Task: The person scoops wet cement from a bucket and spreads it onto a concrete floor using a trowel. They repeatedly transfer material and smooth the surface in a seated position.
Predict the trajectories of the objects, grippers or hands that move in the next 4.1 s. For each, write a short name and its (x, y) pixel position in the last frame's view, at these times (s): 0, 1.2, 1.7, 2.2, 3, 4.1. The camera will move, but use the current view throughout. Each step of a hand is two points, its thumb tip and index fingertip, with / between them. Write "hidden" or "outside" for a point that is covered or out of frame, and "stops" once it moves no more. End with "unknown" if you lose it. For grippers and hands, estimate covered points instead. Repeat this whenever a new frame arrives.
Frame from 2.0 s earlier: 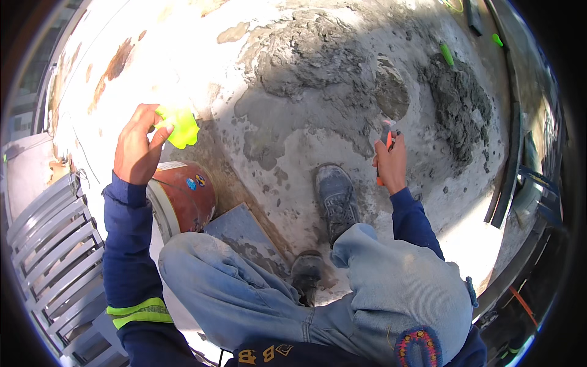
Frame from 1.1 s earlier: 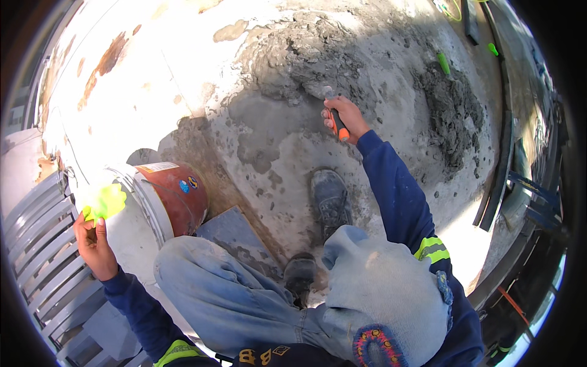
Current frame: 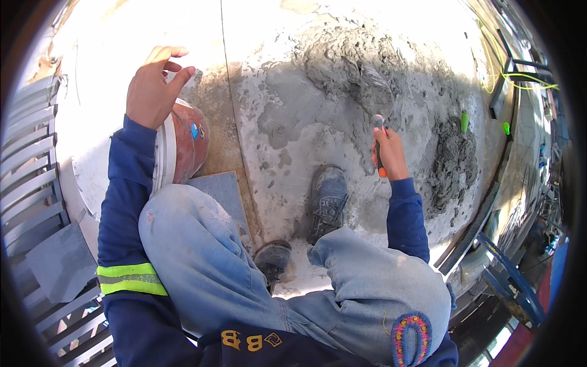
orange-handled trowel: (378, 117) (360, 93) (395, 111) (338, 99) (384, 83) (389, 106)
left hand: (191, 69)/(184, 54) (193, 82)/(187, 73) (188, 81)/(182, 71) (193, 82)/(186, 73) (197, 74)/(190, 65) (187, 82)/(182, 72)
right hand: (374, 131)/(374, 140) (373, 100)/(355, 99) (403, 118)/(390, 119) (340, 111)/(335, 111) (383, 106)/(395, 99) (386, 116)/(385, 122)

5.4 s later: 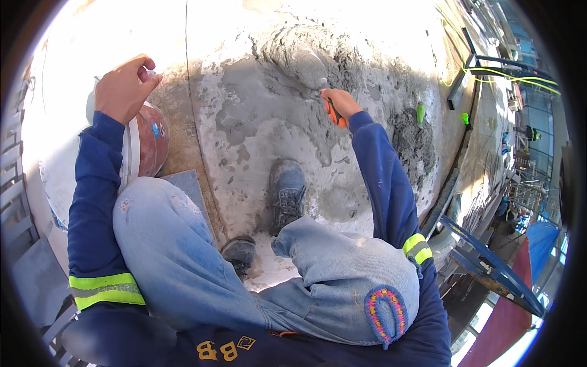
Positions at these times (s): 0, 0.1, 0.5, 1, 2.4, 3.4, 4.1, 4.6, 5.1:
orange-handled trowel: (320, 81) (311, 116) (324, 110) (368, 63) (322, 87) (305, 93) (337, 70) (335, 80) (323, 137)
left hand: (147, 78)/(139, 73) (142, 81)/(134, 76) (143, 83)/(135, 78) (140, 85)/(131, 80) (147, 83)/(138, 78) (145, 78)/(136, 74) (146, 88)/(138, 84) (148, 86)/(140, 81) (137, 93)/(129, 87)
right hand: (323, 89)/(325, 100) (316, 129)/(318, 138) (322, 120)/(322, 126) (355, 78)/(362, 77) (328, 91)/(326, 101) (315, 104)/(318, 119) (338, 79)/(336, 87) (337, 95)/(349, 94) (333, 149)/(329, 162)

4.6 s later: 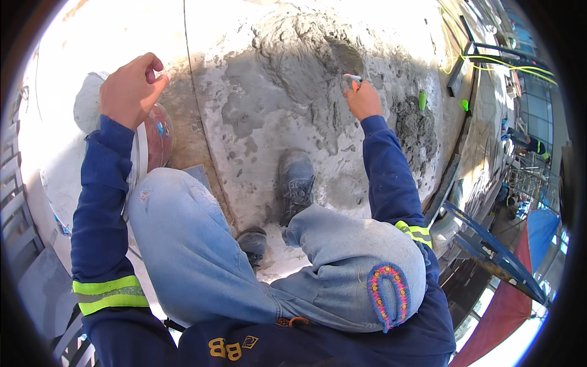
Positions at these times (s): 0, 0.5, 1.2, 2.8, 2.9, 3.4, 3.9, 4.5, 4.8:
orange-handled trowel: (351, 73) (339, 129) (359, 61) (387, 96) (378, 82) (356, 74) (347, 80) (364, 129) (351, 94)
left hand: (167, 75)/(158, 70) (154, 83)/(146, 76) (162, 83)/(152, 80) (147, 84)/(141, 82) (150, 84)/(143, 81) (175, 76)/(172, 65) (446, 272)/(498, 242) (277, 15)/outside (142, 64)/(138, 57)
right hand: (353, 89)/(365, 88) (348, 141)/(344, 153) (355, 77)/(356, 85) (382, 105)/(382, 111) (376, 92)/(377, 98) (350, 94)/(357, 94) (342, 104)/(350, 104) (359, 142)/(359, 144) (343, 114)/(349, 111)

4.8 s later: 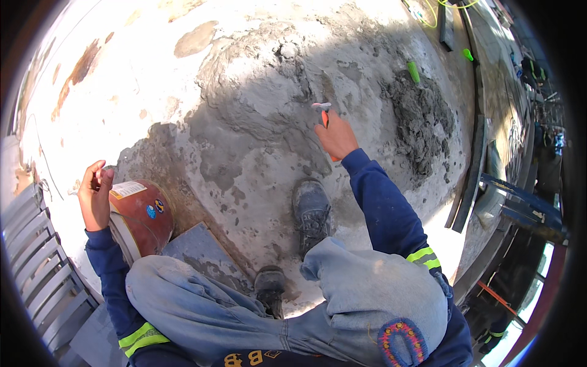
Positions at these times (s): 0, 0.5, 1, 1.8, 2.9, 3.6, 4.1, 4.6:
orange-handled trowel: (322, 103) (326, 89) (356, 116) (331, 36) (326, 103) (343, 76) (346, 80) (310, 24)
left hand: (108, 170)/(105, 163) (121, 169)/(116, 162) (110, 167)/(105, 161) (109, 196)/(104, 181) (117, 183)/(111, 174) (114, 184)/(109, 175) (116, 184)/(111, 175) (113, 190)/(109, 185)
right hand: (321, 129)/(328, 121) (333, 116)/(337, 104) (352, 146)/(362, 139) (337, 42)/(342, 46) (334, 141)/(338, 120) (347, 85)/(347, 87) (356, 110)/(356, 89) (323, 21)/(329, 31)

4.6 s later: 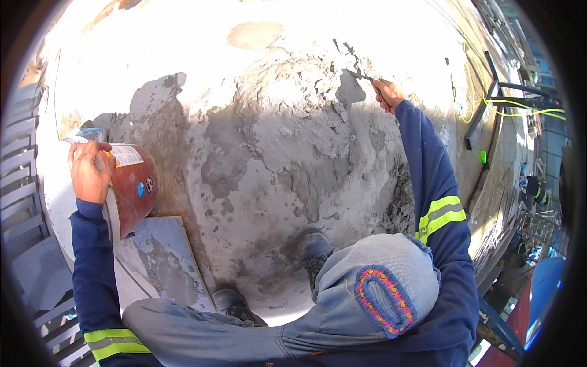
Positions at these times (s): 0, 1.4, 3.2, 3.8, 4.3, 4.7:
orange-handled trowel: (361, 75) (336, 47) (272, 50) (307, 89) (365, 66) (338, 62)
right hand: (375, 80)/(375, 90) (346, 51)/(350, 56) (287, 55)/(280, 42) (338, 96)/(332, 88) (375, 85)/(378, 77) (354, 73)/(352, 65)

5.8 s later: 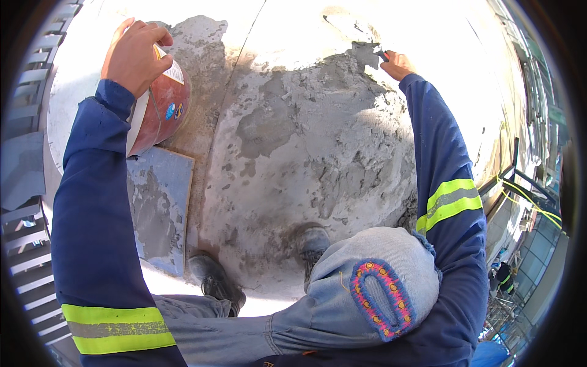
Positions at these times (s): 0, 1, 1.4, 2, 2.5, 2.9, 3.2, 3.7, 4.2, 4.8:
orange-handled trowel: (372, 44) (344, 53) (394, 109) (447, 172) (369, 213) (355, 181) (364, 169) (378, 161) (379, 219) (341, 230)
neon green plastic cup: hidden hidden (116, 99) (116, 99) hidden hidden hidden hidden (192, 83) hidden
left hand: (163, 53)/(163, 44) (158, 58)/(161, 48) (167, 56)/(170, 48) (114, 60)/(107, 51) (110, 88)/(114, 82) (109, 91)/(113, 85) (116, 92)/(120, 86) (129, 86)/(135, 78) (165, 81)/(164, 65) (350, 84)/(347, 77)
right hand: (384, 64)/(386, 57) (367, 66)/(362, 58) (414, 126)/(413, 116) (437, 195)/(445, 198) (361, 219)/(360, 221) (340, 190)/(341, 192) (353, 176)/(352, 181) (358, 181)/(370, 180) (360, 224)/(362, 227) (328, 239)/(327, 242)

